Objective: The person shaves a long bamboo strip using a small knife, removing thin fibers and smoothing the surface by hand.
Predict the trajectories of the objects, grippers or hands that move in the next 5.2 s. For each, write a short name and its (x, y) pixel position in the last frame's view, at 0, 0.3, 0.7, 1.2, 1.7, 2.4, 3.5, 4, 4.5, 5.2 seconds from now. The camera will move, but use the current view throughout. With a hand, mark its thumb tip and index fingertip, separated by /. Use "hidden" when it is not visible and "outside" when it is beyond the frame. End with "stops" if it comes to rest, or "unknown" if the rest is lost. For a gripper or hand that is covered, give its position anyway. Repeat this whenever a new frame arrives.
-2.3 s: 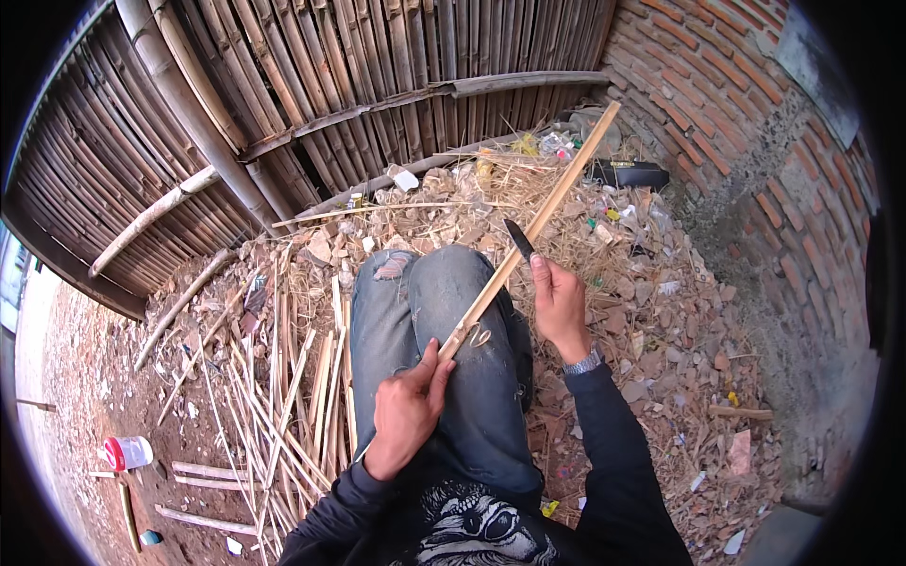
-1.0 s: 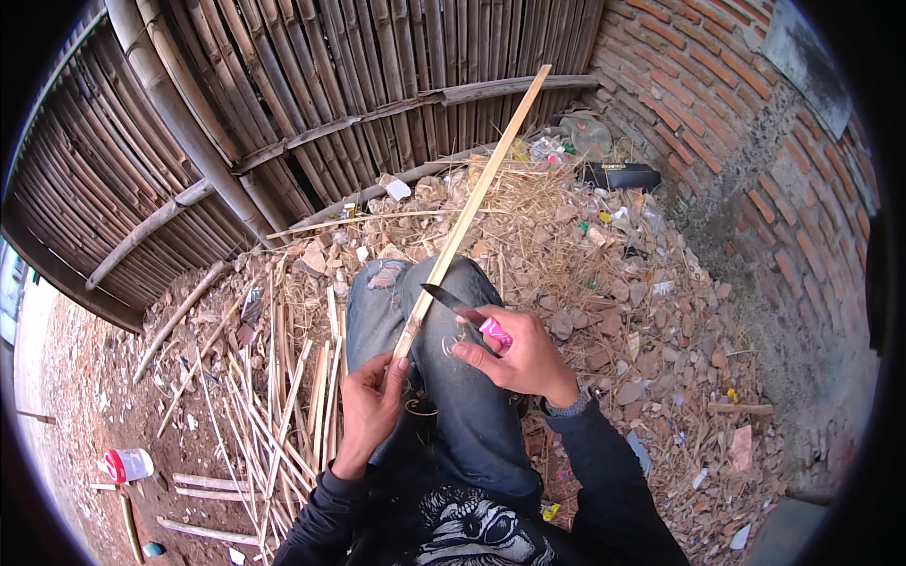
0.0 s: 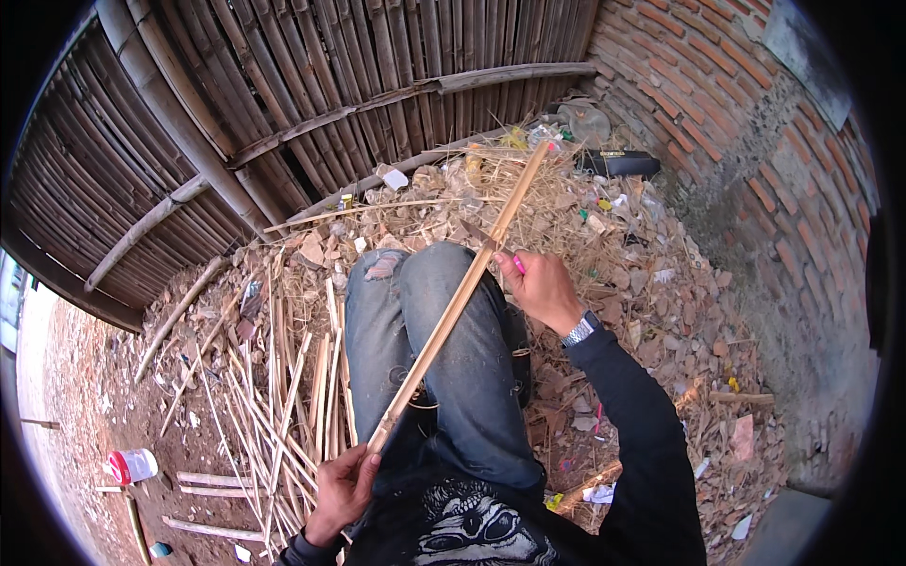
long bamboo strip: (450, 317) (431, 342) (451, 337) (482, 292) (446, 347) (485, 298) (460, 308) (460, 309) (458, 308) (463, 294)
small knife with pink handle: (500, 250) (546, 195) (629, 198) (466, 355) (539, 234) (630, 215) (578, 234) (536, 276) (531, 282) (520, 291)
left hand: (377, 457)/(374, 466) (333, 485)/(334, 491) (341, 482)/(348, 484) (415, 423)/(428, 430) (352, 481)/(350, 499) (412, 426)/(412, 433) (367, 444)/(361, 458) (356, 439)/(350, 447) (354, 434)/(349, 441) (368, 420)/(360, 432)
right hand: (497, 258)/(520, 277) (547, 203)/(561, 221) (626, 191)/(621, 216) (468, 358)/(502, 370) (536, 238)/(561, 265) (631, 221)/(631, 253) (589, 240)/(572, 262) (548, 278)/(552, 303) (540, 287)/(548, 314) (527, 295)/(531, 314)

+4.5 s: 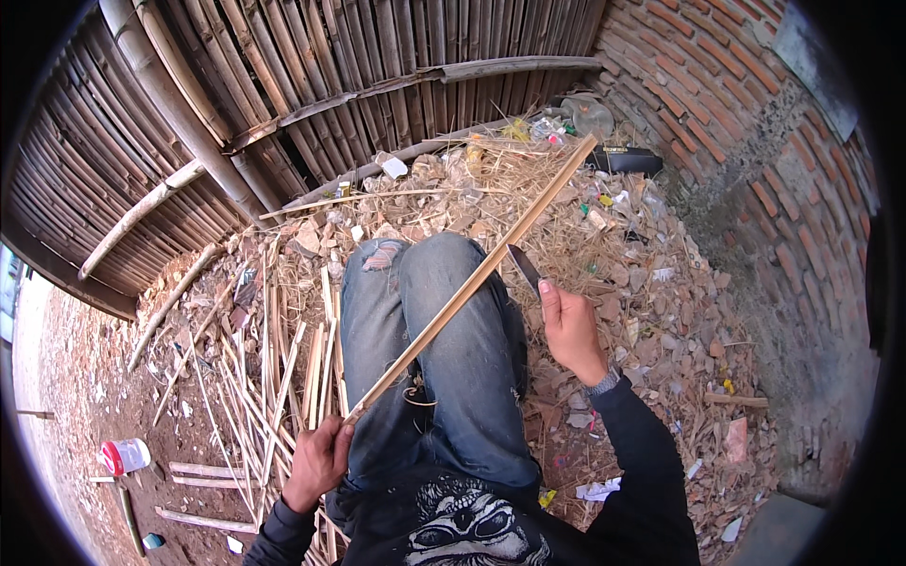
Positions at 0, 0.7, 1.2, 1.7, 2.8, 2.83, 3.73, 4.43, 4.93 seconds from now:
long bamboo strip: (457, 301) (462, 287) (475, 269) (489, 253) (448, 269) (439, 267) (463, 310) (437, 343) (442, 339)
small knife with pink handle: (534, 277) (522, 286) (497, 317) (470, 354) (491, 309) (501, 296) (477, 318) (501, 276) (603, 198)
left hand: (348, 429)/(342, 435) (363, 415)/(354, 427) (387, 387)/(378, 400) (408, 371)/(400, 386) (387, 412)/(394, 435) (385, 411)/(392, 434) (390, 436)/(393, 459) (331, 477)/(334, 495) (321, 468)/(325, 487)
right hand: (543, 283)/(549, 311) (529, 291)/(532, 310) (509, 315)/(516, 333) (486, 353)/(504, 371) (488, 318)/(517, 334) (499, 306)/(526, 328) (479, 330)/(513, 340) (506, 280)/(536, 296) (594, 189)/(594, 217)

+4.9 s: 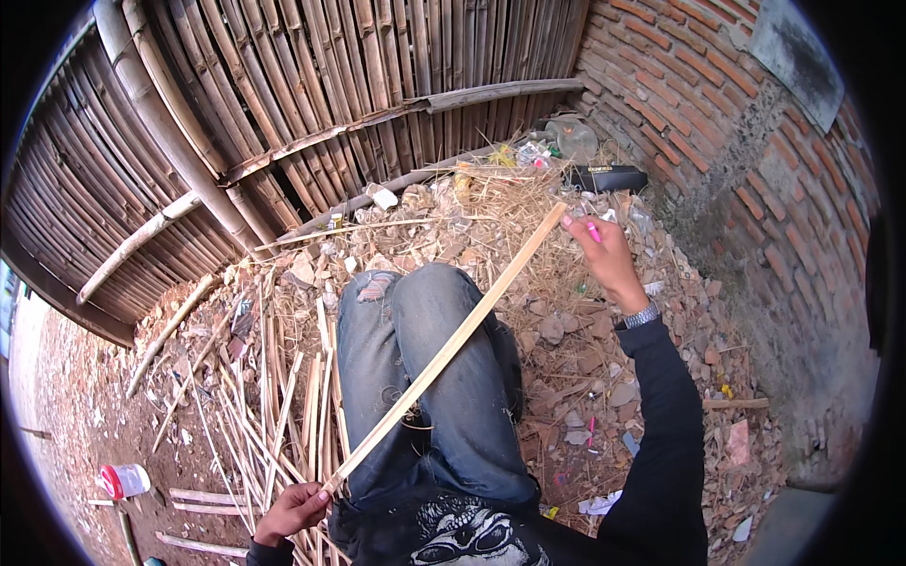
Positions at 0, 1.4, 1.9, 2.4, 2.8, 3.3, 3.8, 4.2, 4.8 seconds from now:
long bamboo strip: (436, 365) (428, 378) (437, 357) (439, 353) (422, 384) (426, 377) (416, 384) (416, 377) (410, 381)
small knife with pink handle: (585, 221) (503, 250) (514, 309) (503, 330) (557, 259) (520, 310) (520, 315) (512, 306) (523, 293)
left hand: (323, 492)/(326, 511) (384, 480)/(396, 473) (393, 456)/(396, 446) (395, 452)/(397, 436) (368, 491)/(371, 487) (372, 482)/(383, 478) (361, 489)/(370, 488) (362, 480)/(367, 480) (352, 481)/(352, 498)
right hand: (576, 213)/(577, 239) (510, 248)/(526, 273) (512, 313)/(534, 333) (498, 340)/(526, 349) (553, 264)/(565, 292) (516, 317)/(539, 337) (516, 322)/(539, 340) (509, 311)/(535, 325) (513, 300)/(539, 317)

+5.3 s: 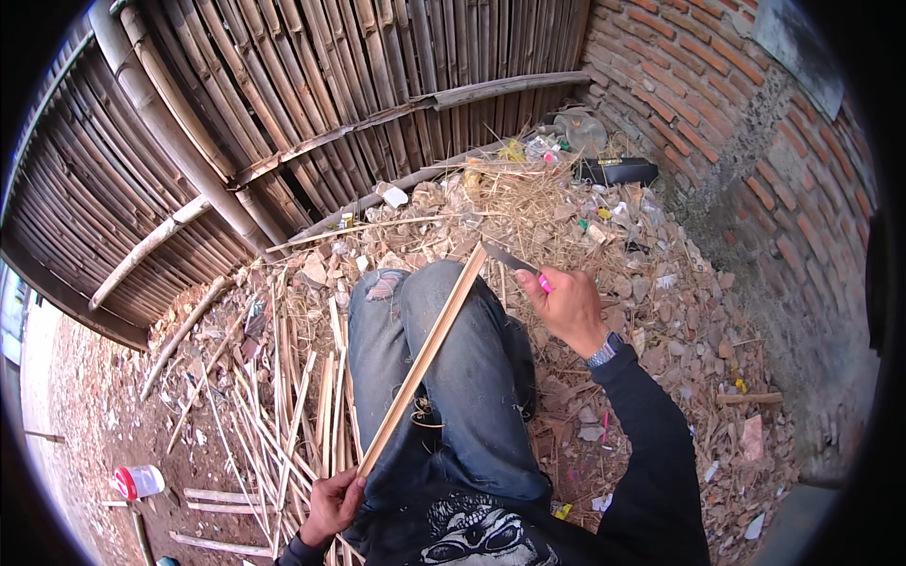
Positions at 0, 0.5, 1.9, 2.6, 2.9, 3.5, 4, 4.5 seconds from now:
long bamboo strip: (418, 372) (419, 373) (442, 375) (429, 374) (427, 376) (433, 374) stops
small knife with pink handle: (525, 269) (522, 258) (489, 318) (592, 210) (523, 220) (536, 189) (533, 168) (548, 161)
left hand: (359, 476)/(360, 493) (365, 477)/(380, 480) (402, 440)/(394, 474) (380, 452)/(373, 487) (380, 452)/(370, 487) (382, 450)/(379, 483) stops
right hand: (520, 271)/(546, 286) (525, 268)/(537, 298) (478, 341)/(515, 357) (570, 217)/(591, 249) (501, 237)/(540, 263) (512, 207)/(517, 209) (521, 199)/(535, 200) (532, 194)/(545, 201)

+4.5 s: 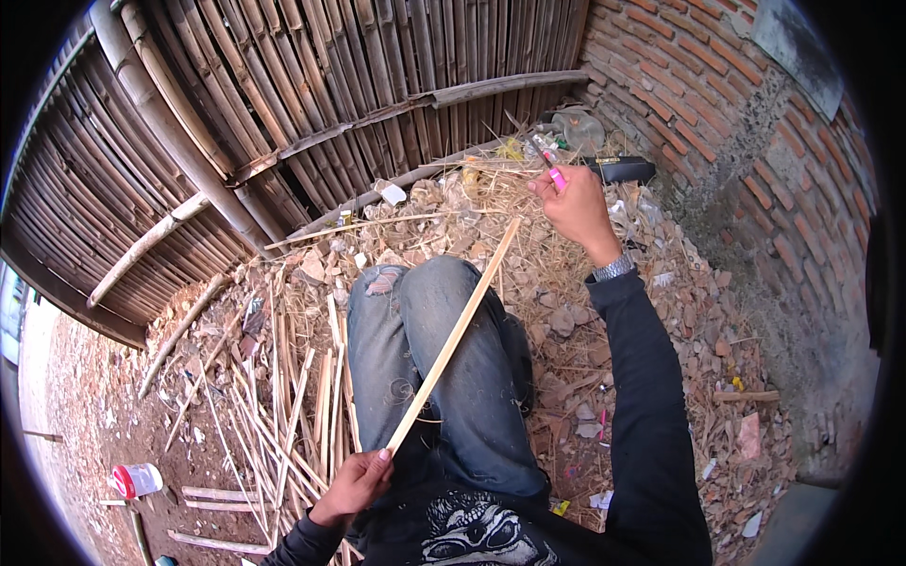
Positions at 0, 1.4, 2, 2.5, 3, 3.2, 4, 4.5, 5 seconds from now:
long bamboo strip: (435, 372) (445, 355) (443, 356) (442, 364) (444, 353) (449, 340) (452, 307) (460, 284) (423, 139)
small knife with pink handle: (545, 160) (464, 326) (458, 310) (481, 292) (530, 221) (490, 270) (472, 275) (440, 336) (438, 88)
left hand: (384, 449)/(384, 483) (415, 394)/(443, 405) (417, 386)/(445, 393) (376, 492)/(379, 458) (348, 491)/(360, 502) (359, 473)/(374, 488) (378, 432)/(395, 452) (405, 396)/(424, 414) (400, 279)/(417, 284)
right hand: (530, 192)/(542, 199) (476, 308)/(492, 331) (472, 307)/(487, 326) (491, 285)/(504, 301) (529, 234)/(536, 257) (503, 269)/(512, 287) (483, 280)/(496, 294) (461, 313)/(483, 327) (411, 124)/(435, 143)

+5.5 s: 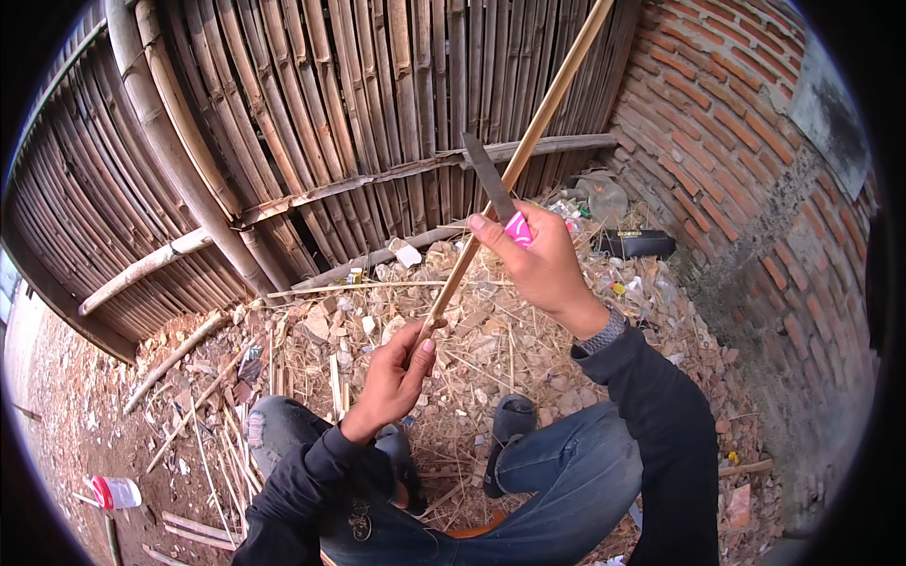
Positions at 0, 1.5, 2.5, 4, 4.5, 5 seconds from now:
long bamboo strip: (495, 202) (467, 273) (454, 275) (448, 432) (462, 435) (482, 421)
small knife with pink handle: (503, 202) (583, 206) (486, 234) (632, 329) (572, 368) (624, 330)
left hand: (436, 347)/(444, 333) (389, 325)/(387, 315) (406, 318)/(399, 317) (336, 507)/(336, 494) (352, 503)/(347, 491) (376, 499)/(373, 495)
right hand: (480, 221)/(485, 238) (592, 214)/(589, 236) (489, 249)/(496, 277) (637, 344)/(626, 359) (573, 381)/(568, 397) (618, 347)/(607, 364)

